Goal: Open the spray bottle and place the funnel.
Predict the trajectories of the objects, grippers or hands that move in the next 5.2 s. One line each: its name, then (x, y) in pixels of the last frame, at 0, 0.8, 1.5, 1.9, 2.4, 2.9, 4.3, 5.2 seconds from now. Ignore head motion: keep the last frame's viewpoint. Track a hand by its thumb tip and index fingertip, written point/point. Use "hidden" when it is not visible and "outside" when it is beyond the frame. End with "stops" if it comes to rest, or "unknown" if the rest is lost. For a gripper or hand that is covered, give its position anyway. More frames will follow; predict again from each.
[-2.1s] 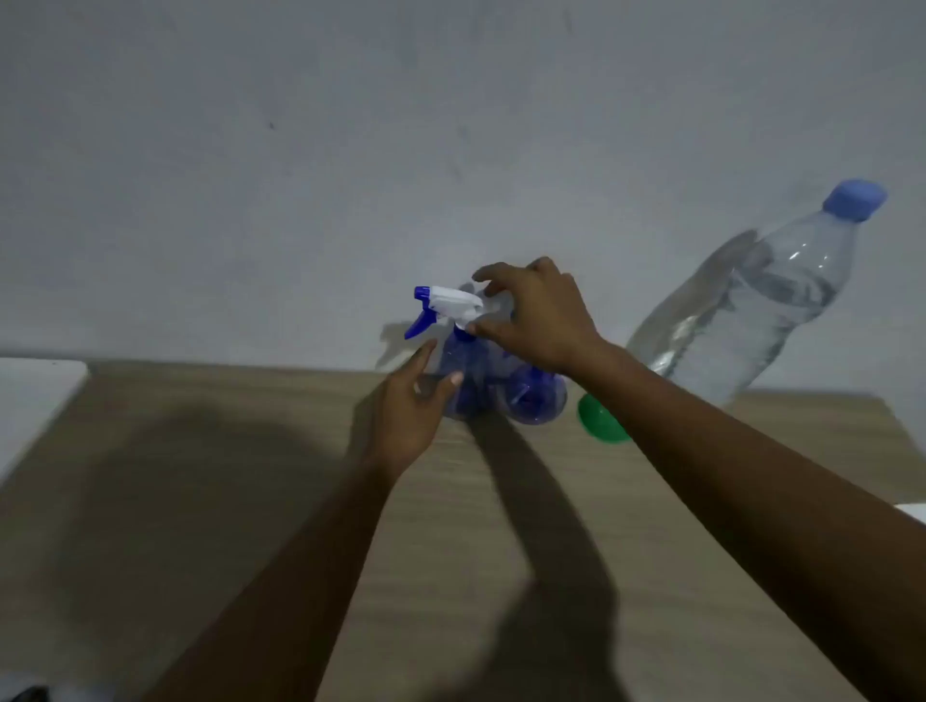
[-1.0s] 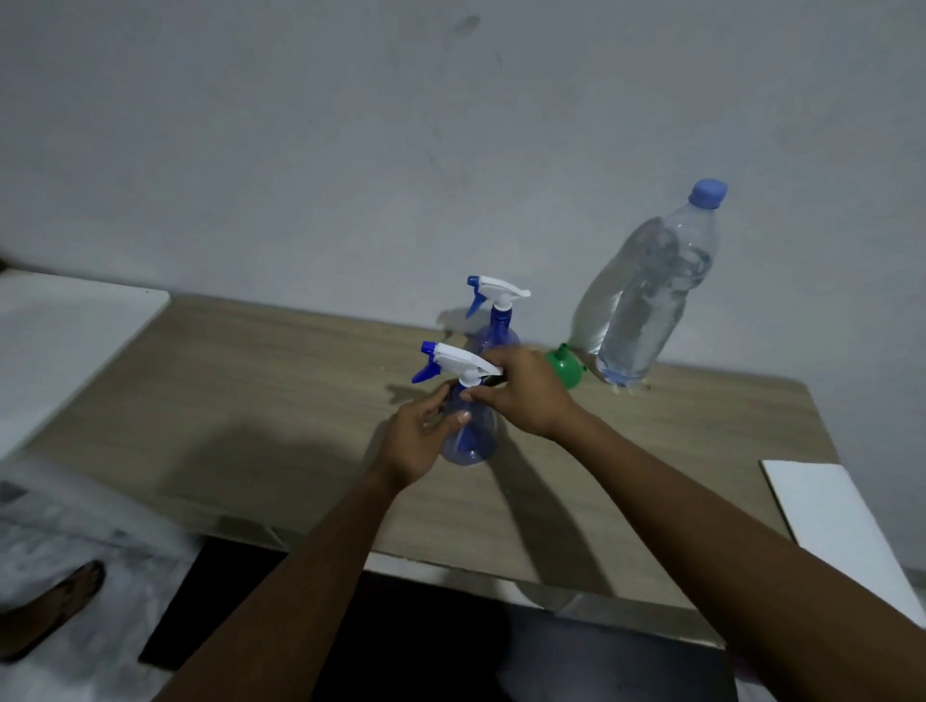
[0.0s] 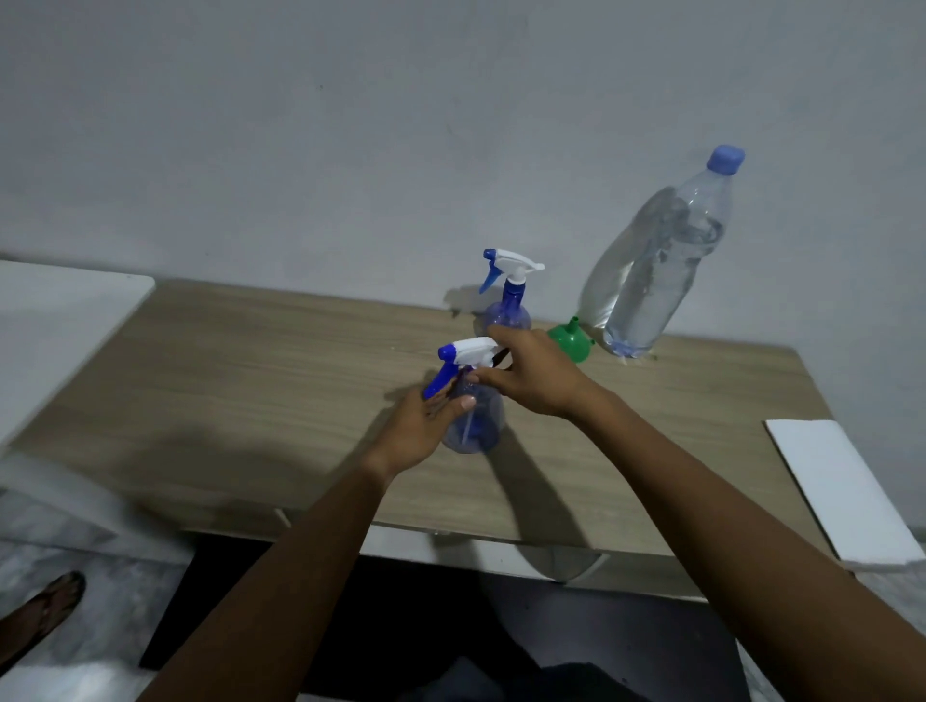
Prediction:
white and blue trigger spray head: (472, 355) (471, 344) (470, 343) (475, 339) (532, 199) (486, 372) stops
green plastic funnel: (570, 342) (570, 342) (570, 342) (570, 342) (570, 342) (570, 342) (553, 353) (515, 322)
left hand: (469, 401)/(476, 386) (468, 404)/(464, 368) (466, 403)/(468, 371) (469, 403)/(467, 364) (474, 404)/(472, 366) (480, 410)/(473, 367) (486, 417)/(487, 382) (481, 414)/(486, 379)
right hand: (469, 377)/(480, 360) (487, 379)/(482, 372) (467, 379)/(483, 367) (481, 378)/(482, 370) (530, 244)/(537, 223) (495, 395)/(498, 387) (565, 332)/(572, 331) (504, 365)/(499, 349)

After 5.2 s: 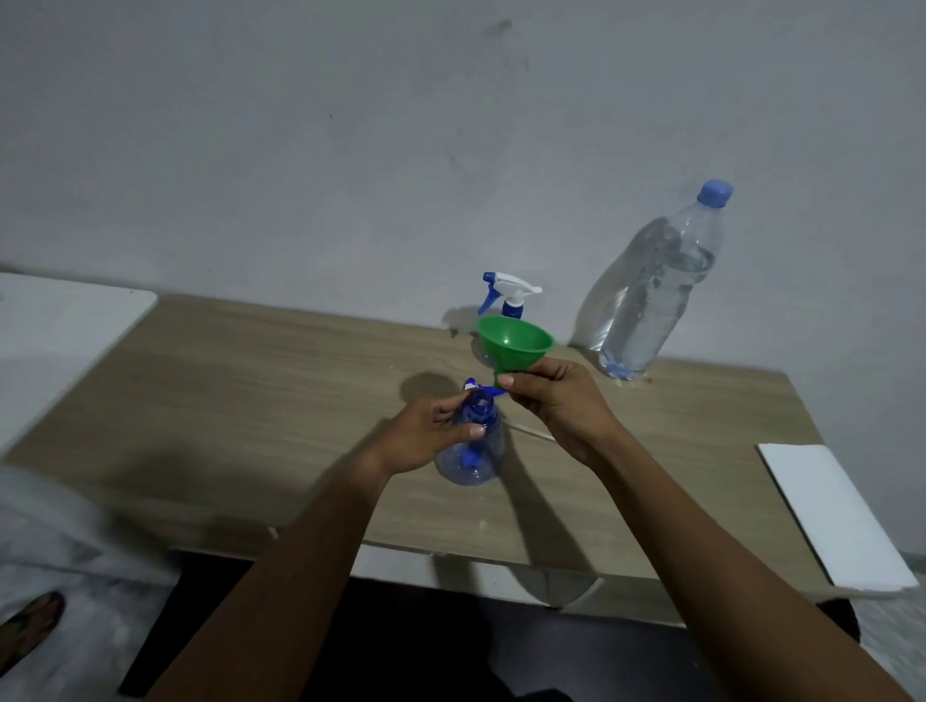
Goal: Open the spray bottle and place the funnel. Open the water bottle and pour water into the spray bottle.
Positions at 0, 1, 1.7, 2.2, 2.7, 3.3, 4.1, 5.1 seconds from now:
translucent blue spray bottle: (472, 446) (471, 453) (505, 425) stops
green plastic funnel: (514, 344) (485, 382) stops
large clear water bottle: (660, 290) (660, 290) (660, 290) (660, 290) (671, 296) (697, 382) (676, 399) (678, 398)
light blue bottle cap: (715, 192) (715, 192) (715, 192) (715, 192) (721, 196) (774, 262) (758, 289) (759, 286)
left hand: (478, 434)/(483, 399) (479, 433)/(483, 407) (487, 469)/(451, 464) (673, 352)/(659, 327) (708, 268)/(672, 240) (764, 338)/(730, 290) (740, 357)/(719, 308) (743, 352)/(717, 305)
right hand: (502, 386)/(497, 371) (486, 419)/(482, 394) (557, 416)/(558, 392) (707, 251)/(708, 233) (704, 207)/(709, 194) (752, 273)/(755, 262) (739, 302)/(736, 293) (746, 301)/(734, 287)

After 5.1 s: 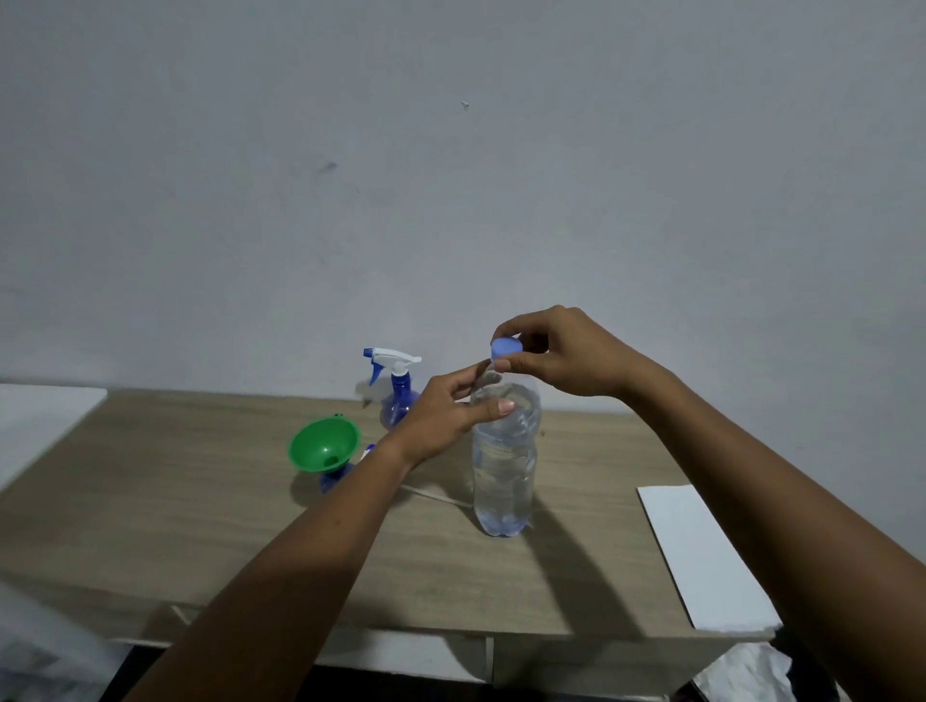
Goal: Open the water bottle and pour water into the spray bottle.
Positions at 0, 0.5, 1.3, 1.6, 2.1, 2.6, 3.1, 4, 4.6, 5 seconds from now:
translucent blue spray bottle: (333, 478) (333, 478) (333, 478) (333, 478) (333, 478) (333, 478) (333, 478) (333, 478) (329, 517) (327, 521)
large clear water bottle: (505, 447) (504, 447) (505, 449) (504, 448) (505, 451) (505, 439) (505, 438) (496, 472) (440, 471) (438, 476)
light blue bottle cap: (506, 347) (505, 347) (507, 347) (506, 347) (515, 339) (564, 464) (554, 543) (508, 563) (454, 587) (454, 587)
left hand: (512, 403)/(506, 363) (511, 402)/(505, 363) (514, 406)/(507, 366) (515, 404)/(506, 363) (515, 409)/(511, 363) (519, 403)/(502, 366) (516, 406)/(498, 367) (347, 535)/(327, 555) (349, 503)/(341, 474) (343, 502)/(338, 481)
right hand: (496, 360)/(496, 349) (494, 362)/(497, 351) (489, 364)/(501, 340) (502, 359)/(490, 345) (507, 345)/(502, 334) (551, 472)/(557, 452) (537, 559)/(552, 523) (459, 492)/(506, 423) (392, 488)/(440, 428) (386, 479)/(422, 422)

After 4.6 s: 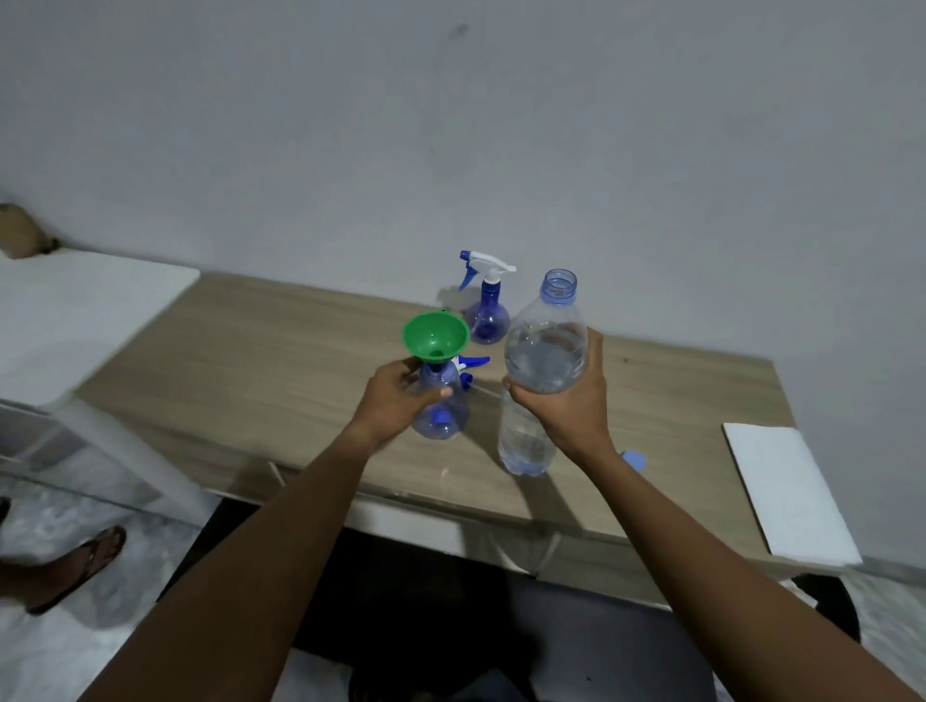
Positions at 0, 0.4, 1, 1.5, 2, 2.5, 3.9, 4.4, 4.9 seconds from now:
large clear water bottle: (541, 378) (538, 381) (554, 392) (571, 431) (576, 429) stops
right hand: (506, 384)/(559, 333) (504, 374)/(545, 323) (513, 385)/(523, 323) (521, 415)/(508, 364) (523, 415)/(504, 368) (524, 409)/(505, 367) (525, 410)/(507, 373) stops

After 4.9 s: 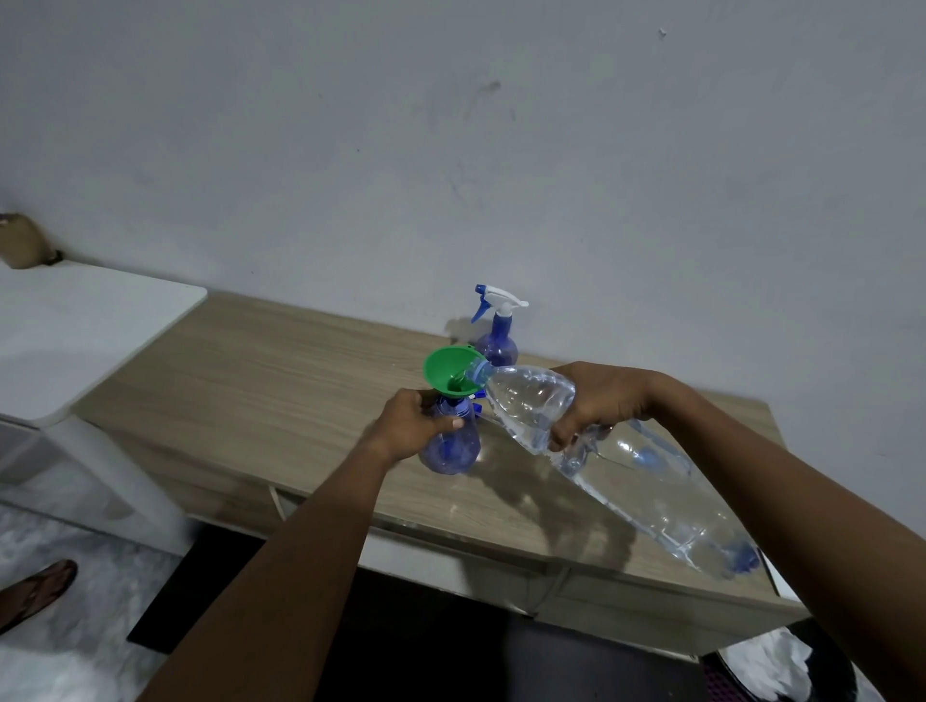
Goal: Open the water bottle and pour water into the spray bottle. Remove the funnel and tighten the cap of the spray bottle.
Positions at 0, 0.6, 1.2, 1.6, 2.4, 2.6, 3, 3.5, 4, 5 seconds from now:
translucent blue spray bottle: (451, 440) (450, 439) (450, 439) (452, 437) (462, 454) (465, 464) (439, 439) (425, 430) stops
white and blue trigger spray head: (475, 401) (475, 401) (475, 401) (475, 401) (475, 401) (475, 401) (475, 401) (475, 401) (463, 394) (457, 233)
green plastic funnel: (454, 372) (454, 372) (454, 372) (454, 372) (454, 372) (475, 396) (504, 357) (495, 448) (487, 451) (487, 451)
large clear water bottle: (603, 462) (604, 461) (578, 395) (594, 388) (636, 385) stops
left hand: (456, 427)/(452, 402) (457, 425)/(453, 401) (461, 424)/(456, 404) (466, 422)/(457, 406) (460, 445)/(469, 419) (464, 454)/(476, 429) (443, 435)/(442, 392) (428, 428)/(425, 389) stops
right hand: (552, 445)/(530, 407) (552, 442)/(531, 404) (550, 387)/(581, 341) (561, 376)/(621, 338) (506, 420)/(534, 382) (465, 444)/(494, 375) (494, 400)/(529, 358) (486, 470)/(500, 446) (472, 406)/(483, 396) (454, 278)/(455, 266)

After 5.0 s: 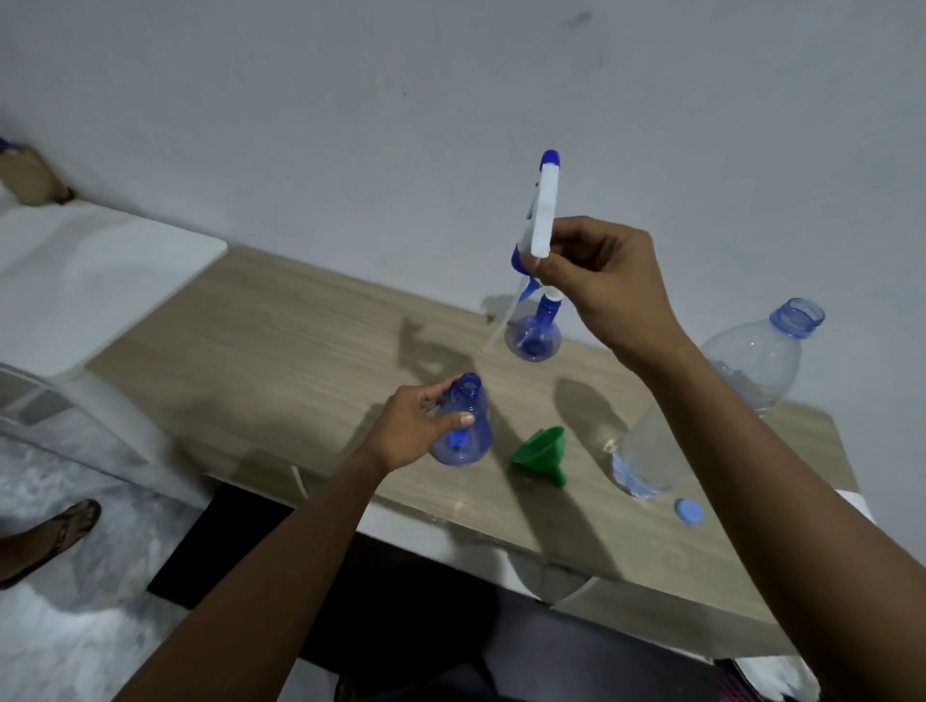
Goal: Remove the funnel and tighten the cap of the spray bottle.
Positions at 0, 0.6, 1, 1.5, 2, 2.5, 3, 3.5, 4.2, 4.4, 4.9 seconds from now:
white and blue trigger spray head: (543, 210) (479, 332) (468, 352) (479, 357) stops
right hand: (528, 264)/(528, 250) (479, 371)/(472, 358) (472, 383)/(462, 371) (456, 390)/(475, 378) (473, 390)/(461, 376) (450, 400)/(477, 381) (470, 398)/(458, 385) (449, 397)/(484, 382) (468, 397)/(470, 380) (451, 397)/(476, 384) (474, 396)/(464, 375)

